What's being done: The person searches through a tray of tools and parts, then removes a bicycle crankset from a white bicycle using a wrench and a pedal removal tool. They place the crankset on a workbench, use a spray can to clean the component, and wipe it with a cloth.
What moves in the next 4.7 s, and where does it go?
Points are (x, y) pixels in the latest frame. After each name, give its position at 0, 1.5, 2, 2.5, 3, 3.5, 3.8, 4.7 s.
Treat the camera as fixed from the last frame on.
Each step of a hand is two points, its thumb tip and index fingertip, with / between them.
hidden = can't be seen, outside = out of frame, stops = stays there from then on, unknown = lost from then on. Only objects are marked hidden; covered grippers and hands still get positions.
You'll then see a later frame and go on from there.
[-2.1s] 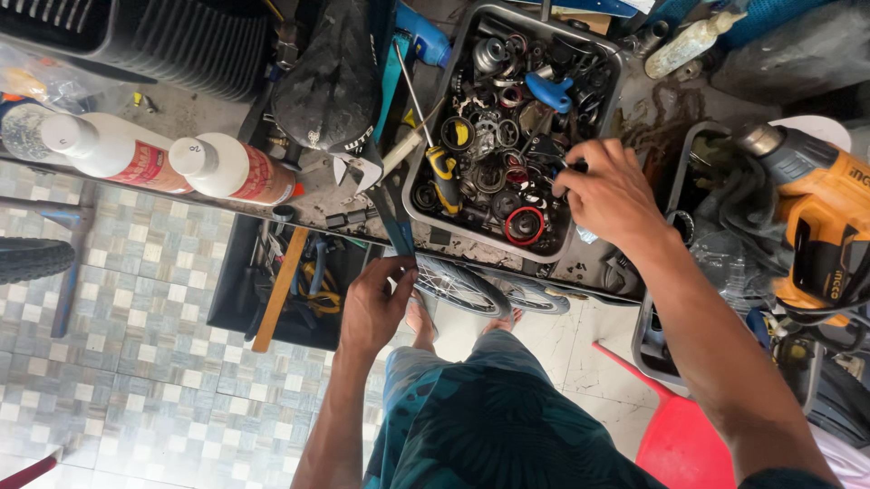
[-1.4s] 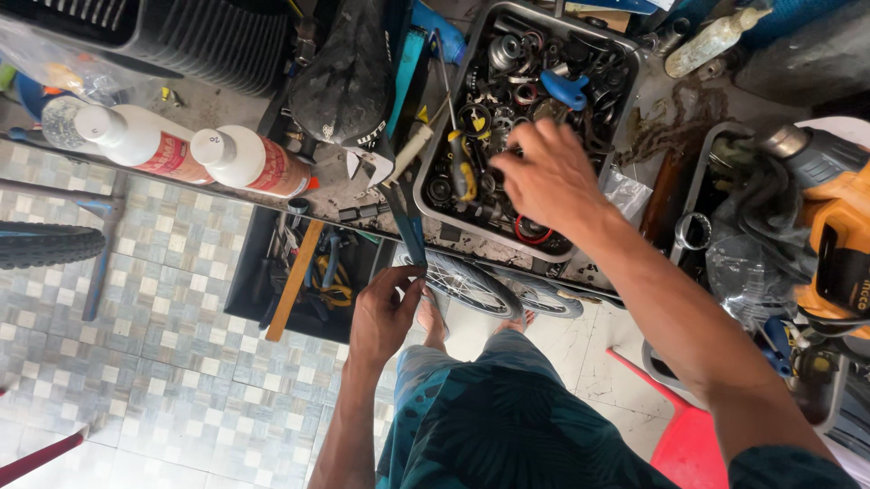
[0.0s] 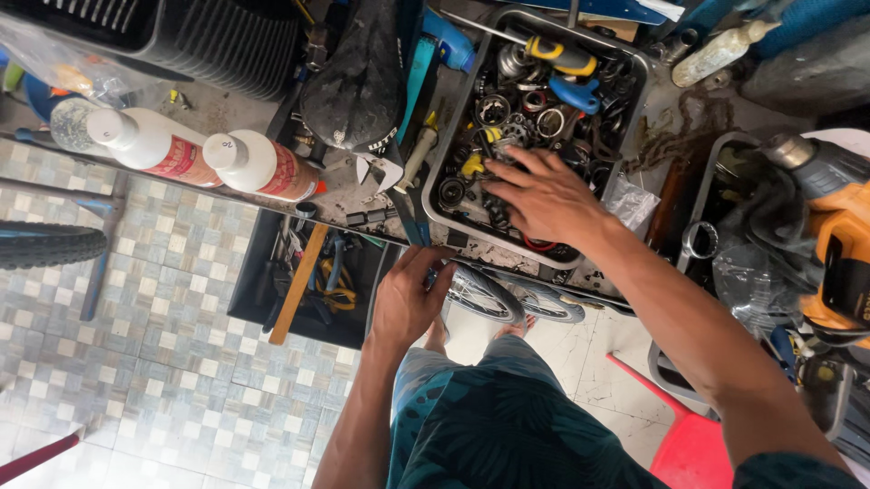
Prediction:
left hand: (452, 267)/(449, 253) (475, 176)/(488, 172) (460, 180)/(477, 172) (458, 183)/(464, 173) (454, 183)/(460, 168) (453, 207)/(468, 184) (450, 212)/(460, 192) (437, 216)/(448, 194)
right hand: (511, 217)/(486, 189) (534, 187)/(530, 173) (522, 202)/(540, 197) (527, 186)/(517, 180) (541, 183)/(523, 178) (513, 173)/(504, 154) (532, 158)/(502, 148) (523, 108)/(527, 91)

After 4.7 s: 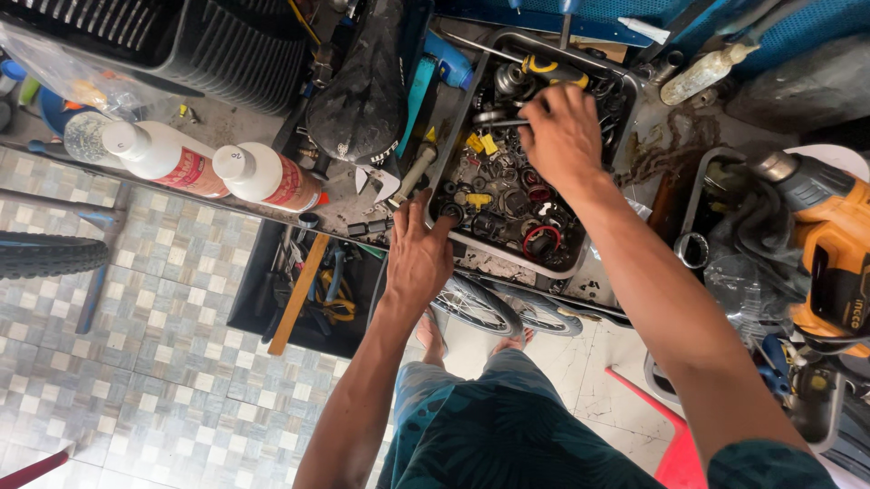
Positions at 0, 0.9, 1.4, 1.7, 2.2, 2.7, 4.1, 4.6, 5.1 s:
left hand: (441, 242)/(452, 220) (480, 207)/(504, 192) (519, 190)/(532, 165) (532, 185)/(547, 166) (467, 192)/(488, 176) (459, 198)/(484, 164) (495, 194)/(499, 195) (494, 193)/(500, 189) (466, 207)/(471, 213)
right hand: (525, 132)/(529, 115) (579, 127)/(586, 103) (531, 214)/(581, 174) (485, 242)/(514, 197) (517, 255)/(518, 239) (547, 188)/(530, 170) (639, 191)/(612, 167) (584, 195)/(558, 177) (558, 202)/(546, 189)

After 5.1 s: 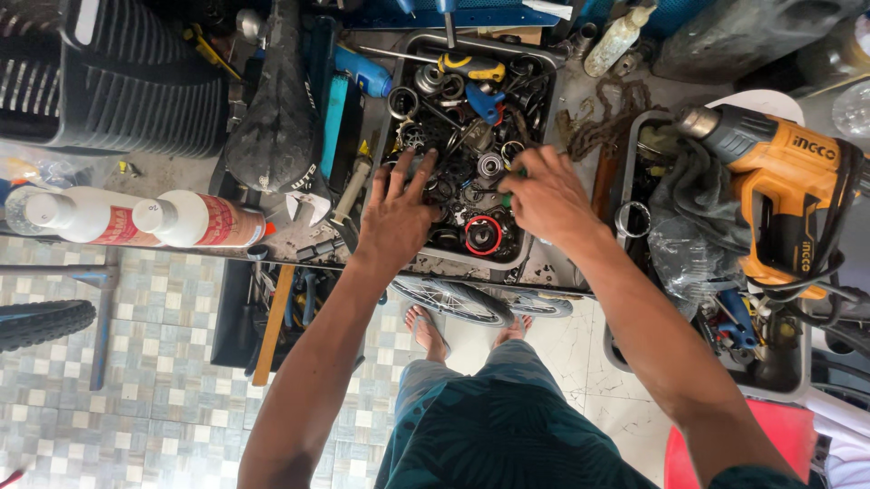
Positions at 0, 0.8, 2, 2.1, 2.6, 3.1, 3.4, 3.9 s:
left hand: (426, 218)/(432, 223) (489, 179)/(498, 159) (487, 165)/(504, 160) (480, 167)/(498, 163) (469, 175)/(484, 169) (471, 187)/(478, 163) (467, 194)/(482, 161) (478, 197)/(473, 174)
right hand: (517, 202)/(504, 192) (491, 219)/(499, 196) (547, 214)/(537, 201) (569, 195)/(557, 175) (557, 206)/(538, 186) (556, 218)/(533, 193) (574, 179)/(534, 163) (564, 165)/(537, 143)

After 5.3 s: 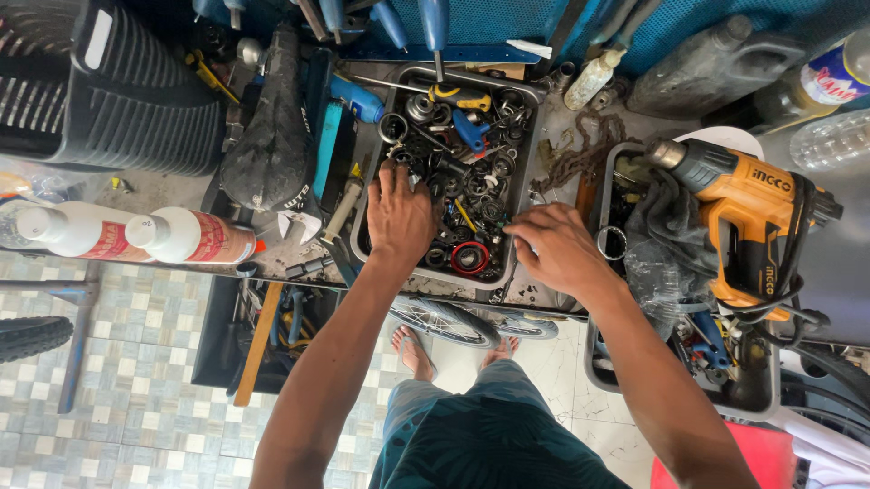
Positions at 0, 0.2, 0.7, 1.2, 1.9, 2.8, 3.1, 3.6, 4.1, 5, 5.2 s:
small black brake arm: hidden hidden hidden (509, 195) (499, 229) (564, 187) (561, 185) (550, 145) (533, 115) (548, 167) (548, 178)
left hand: (436, 203)/(415, 193) (436, 204)/(420, 191) (439, 207)/(422, 186) (441, 202)/(424, 188) (455, 183)/(447, 153) (509, 128)/(529, 113) (497, 136)/(500, 103) (483, 156)/(497, 121) (482, 162)/(488, 126) (528, 181)/(529, 160) (534, 192)/(529, 174)
right hand: (521, 246)/(509, 232) (493, 212)/(489, 202) (484, 205)/(480, 189) (492, 208)/(491, 191) (481, 239)/(489, 225) (564, 187)/(561, 175) (554, 183)/(554, 169) (542, 151)/(550, 133) (527, 120)/(530, 112) (547, 186)/(554, 150) (547, 197)/(556, 173)

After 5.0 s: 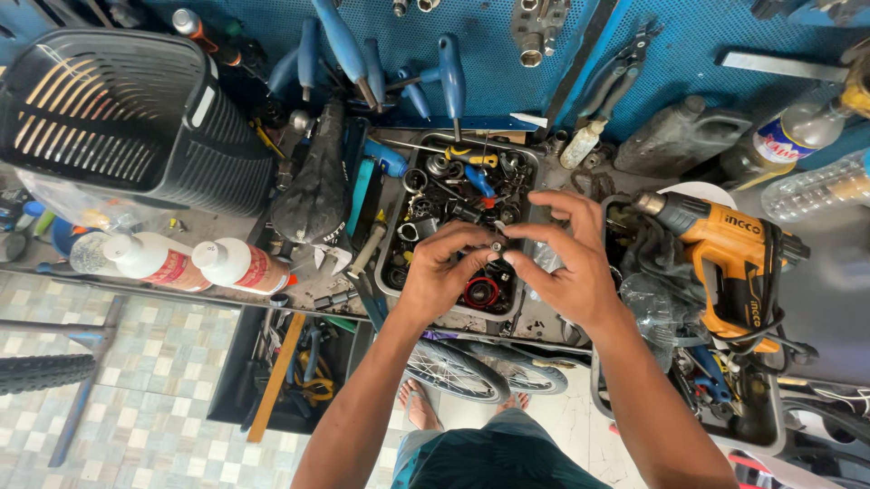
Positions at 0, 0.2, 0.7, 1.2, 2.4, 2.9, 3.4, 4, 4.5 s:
small black brake arm: (508, 246) (507, 254) (504, 244) (480, 164) hidden hidden hidden outside outside
left hand: (495, 256)/(495, 240) (498, 264)/(494, 251) (467, 269)/(451, 261) (405, 269)/(401, 258) (305, 359)/(303, 347) (302, 427)/(299, 420) outside outside outside
right hand: (507, 260)/(510, 233) (506, 268)/(510, 250) (495, 254)/(506, 239) (479, 172)/(485, 173) (218, 149)/(248, 141) unknown

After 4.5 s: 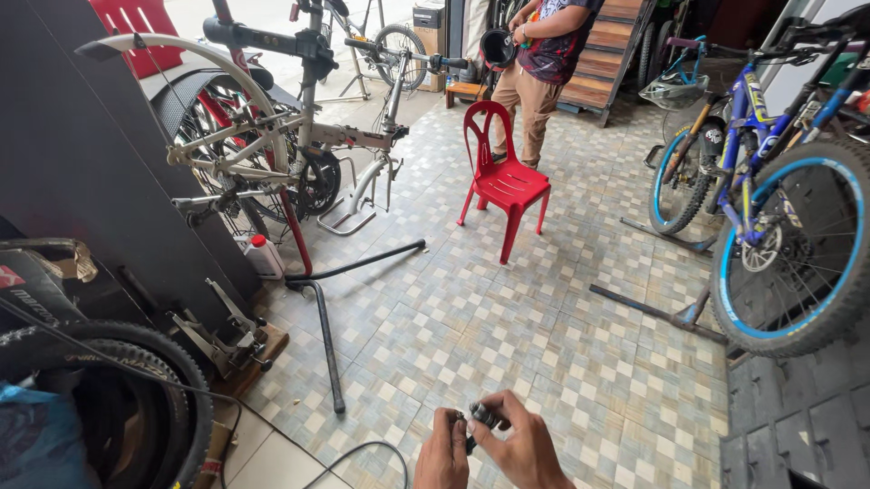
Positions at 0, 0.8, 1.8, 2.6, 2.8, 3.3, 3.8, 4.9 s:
small black brake arm: (477, 422) (479, 270) (458, 154) (471, 135) (476, 127) (484, 115) (473, 107) (435, 141)
left hand: (461, 422)/(458, 419) (465, 270)/(462, 269) (452, 156)/(451, 156) (462, 140)/(460, 138) (466, 132)/(464, 130) (476, 115)/(474, 115) (465, 106)/(462, 108) (427, 138)/(425, 140)
right hand: (475, 422)/(484, 408) (483, 248)/(478, 252) (462, 143)/(469, 140) (473, 116)/(473, 120) (474, 110)/(478, 111) (486, 100)/(490, 104) (472, 100)/(476, 99) (437, 130)/(441, 128)

